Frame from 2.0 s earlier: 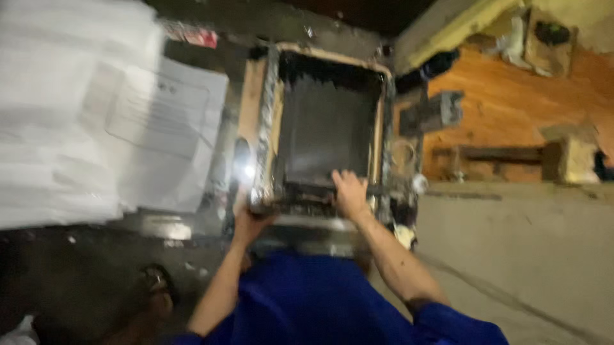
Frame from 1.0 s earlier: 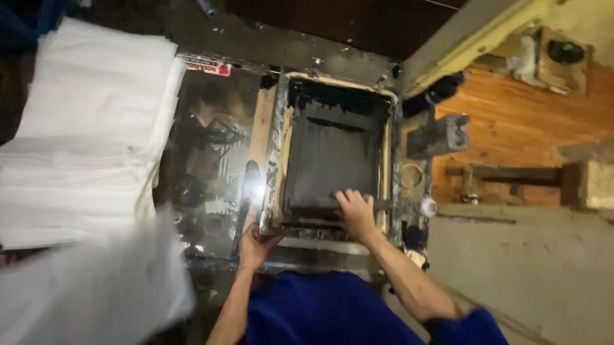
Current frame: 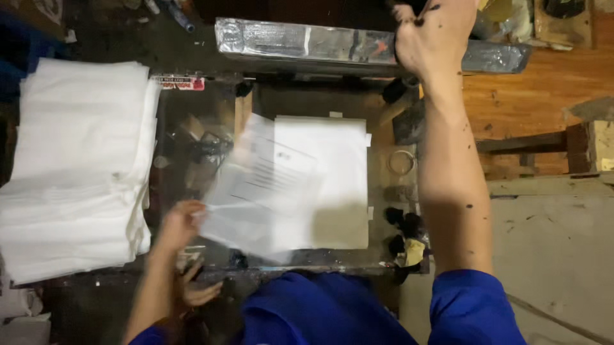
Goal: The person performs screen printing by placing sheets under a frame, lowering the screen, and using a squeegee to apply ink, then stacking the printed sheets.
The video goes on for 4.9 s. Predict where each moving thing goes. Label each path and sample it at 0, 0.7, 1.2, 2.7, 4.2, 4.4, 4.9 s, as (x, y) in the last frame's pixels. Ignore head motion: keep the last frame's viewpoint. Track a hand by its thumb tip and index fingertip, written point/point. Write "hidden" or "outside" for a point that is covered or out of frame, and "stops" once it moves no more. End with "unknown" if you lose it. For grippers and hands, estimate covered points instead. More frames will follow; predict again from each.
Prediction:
dark ink-stained squeegee: (350, 133) (330, 169) (324, 144) (346, 163) (326, 145) (322, 82) (324, 206)
hinged screen printing frame: (355, 48) (313, 158) (313, 158) (320, 144) (313, 152) stops
thin white sheet: (261, 192) (71, 310) hidden hidden hidden hidden hidden
left hand: (203, 220)/(204, 211) (277, 239)/(260, 229) (276, 238)/(263, 232) (275, 211)/(259, 201) (274, 240)/(259, 226) (272, 240)/(261, 224) (273, 239)/(255, 227)
right hand: (403, 16)/(419, 4) (325, 171)/(321, 157) (324, 159)/(321, 134) (358, 189)/(359, 156) (325, 149)/(321, 135) (323, 96)/(319, 78) (325, 214)/(323, 193)

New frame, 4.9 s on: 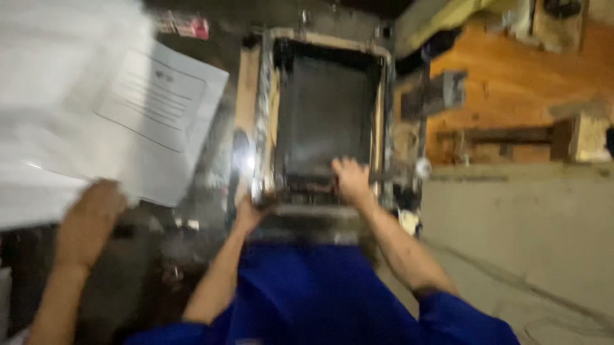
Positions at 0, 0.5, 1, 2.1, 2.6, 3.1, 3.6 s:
dark ink-stained squeegee: (336, 174) (333, 112) (336, 174) hidden (353, 154) (336, 84) (331, 170)
hinged screen printing frame: (326, 120) (326, 120) (326, 120) hidden (337, 107) (322, 112) (322, 112)
thin white sheet: hidden hidden hidden (236, 158) (70, 241) hidden hidden
left hand: (284, 203)/(263, 190) (276, 197)/(257, 190) (279, 200)/(259, 196) (180, 180)/(171, 166) (286, 196)/(268, 177) (280, 198)/(263, 189) (271, 196)/(251, 190)
right hand: (336, 182)/(335, 161) (341, 117)/(336, 98) (336, 181)/(336, 163) unknown

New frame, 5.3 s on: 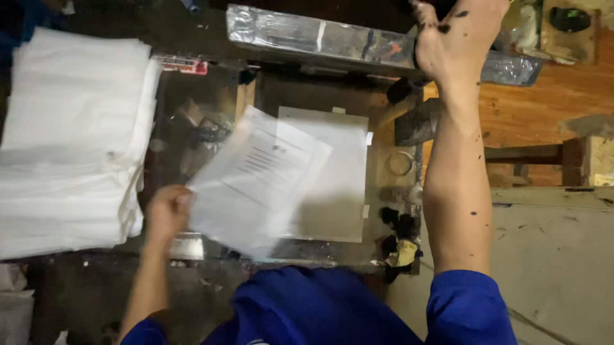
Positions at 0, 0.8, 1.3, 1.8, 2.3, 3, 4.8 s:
dark ink-stained squeegee: hidden (331, 108) (326, 94) (325, 194) (323, 196) (344, 201) hidden
thin white sheet: (257, 182) (188, 204) (188, 204) (188, 204) hidden hidden hidden
left hand: (187, 205)/(190, 199) (272, 234)/(256, 224) (275, 232)/(263, 216) (275, 233)/(257, 220) (268, 231)/(244, 220) (269, 223)/(247, 210) (64, 177)/(82, 159)

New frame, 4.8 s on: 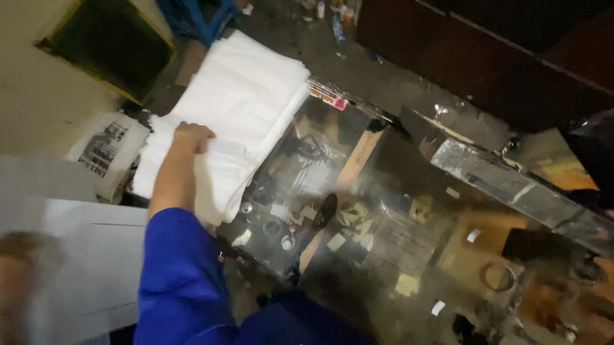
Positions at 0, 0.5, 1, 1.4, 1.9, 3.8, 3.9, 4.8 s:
dark ink-stained squeegee: hidden hidden (610, 153) outside outside outside outside hidden
hinged screen printing frame: hidden hidden (530, 178) (528, 193) (552, 204) (523, 202) (523, 211) hidden
bundle of blank white sheets: (197, 168) (198, 163) (154, 48) (207, 270) (347, 314) (394, 250) (395, 250) (399, 245)
left hand: (198, 147)/(215, 137) (214, 134)/(213, 124) (123, 11)/(139, 5) (192, 297)/(201, 297) outside (389, 259)/(368, 241) (381, 224)/(351, 212) (356, 287)/(341, 263)

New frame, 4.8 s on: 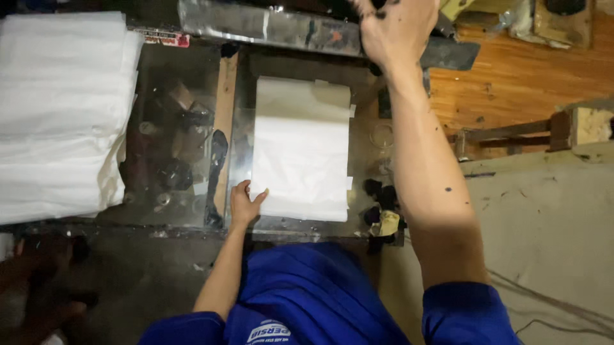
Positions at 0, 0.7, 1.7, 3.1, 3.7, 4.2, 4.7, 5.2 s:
dark ink-stained squeegee: hidden (306, 148) (298, 176) outside outside (303, 178) (309, 49) (294, 172)
hinged screen printing frame: hidden (298, 123) (298, 123) (295, 10) (325, 29) (287, 120) (297, 119) (297, 119)
bundle of blank white sheets: (301, 150) (291, 210) stops
thin white sheet: hidden hidden hidden (290, 139) (237, 161) (138, 184) (138, 184) hidden
left hand: (267, 193)/(249, 182) (253, 203)/(239, 193) (247, 201)/(228, 196) (272, 181)/(265, 174) (203, 175)/(197, 171) (249, 203)/(236, 189) (250, 197)/(237, 186) (247, 203)/(235, 192)

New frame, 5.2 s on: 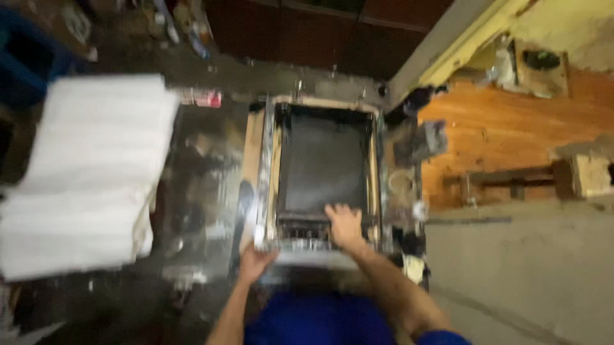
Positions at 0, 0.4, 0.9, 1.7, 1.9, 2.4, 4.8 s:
dark ink-stained squeegee: (326, 218) (328, 224) (334, 135) (344, 144) (348, 148) (362, 160) (417, 57)
hinged screen printing frame: (321, 172) (321, 172) (321, 172) (374, 102) (363, 76) (343, 143) (366, 93)
thin white sheet: hidden hidden hidden (329, 182) (326, 174) (202, 170) hidden
thin white sheet: hidden hidden hidden hidden hidden (325, 229) (156, 185)
left hand: (280, 250)/(266, 238) (277, 249)/(258, 243) (279, 242)/(262, 238) (298, 223)/(291, 222) (281, 224)/(278, 216) (238, 233)/(223, 208) (56, 200)/(46, 181)
right hand: (332, 228)/(329, 209) (336, 235)/(330, 218) (338, 152)/(333, 134) (434, 74)/(434, 88) (422, 65)/(422, 68) (377, 171)/(383, 147) (406, 88)/(419, 42)

